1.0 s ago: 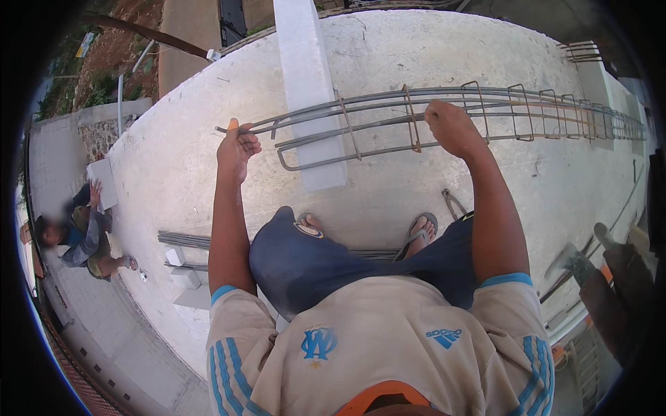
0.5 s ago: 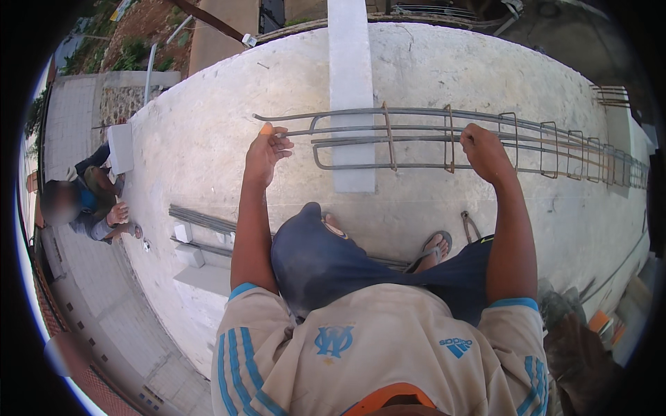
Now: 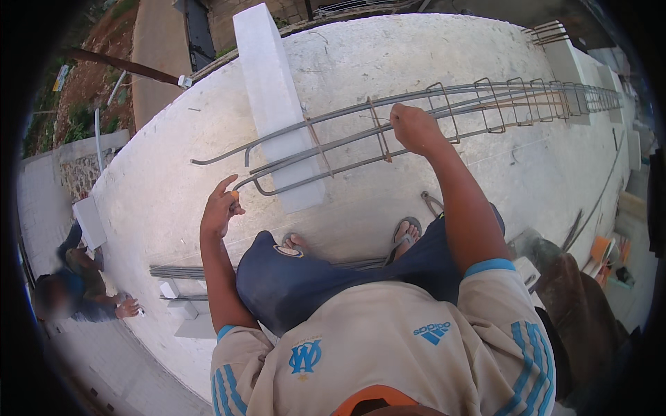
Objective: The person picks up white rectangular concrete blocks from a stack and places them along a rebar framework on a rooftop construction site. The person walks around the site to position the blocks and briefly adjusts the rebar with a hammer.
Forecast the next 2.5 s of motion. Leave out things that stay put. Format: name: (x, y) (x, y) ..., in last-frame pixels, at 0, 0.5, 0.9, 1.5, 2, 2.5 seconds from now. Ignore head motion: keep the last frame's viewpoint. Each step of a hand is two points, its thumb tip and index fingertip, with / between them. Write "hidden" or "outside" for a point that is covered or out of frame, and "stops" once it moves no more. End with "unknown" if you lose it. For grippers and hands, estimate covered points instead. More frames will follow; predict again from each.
long steel rebar rod with bent end: (421, 119) (449, 112) (463, 108) (459, 108) (452, 117) (414, 122)
left hand: (237, 193)/(238, 180) (225, 184)/(227, 177) (231, 178)/(234, 176) (239, 185)/(241, 192) (247, 189)/(247, 198) (256, 184)/(259, 194)
right hand: (400, 119)/(400, 119) (395, 119)/(397, 116) (398, 117)/(398, 113) (386, 108)/(390, 108) (383, 135)/(385, 134) (393, 131)/(398, 137)

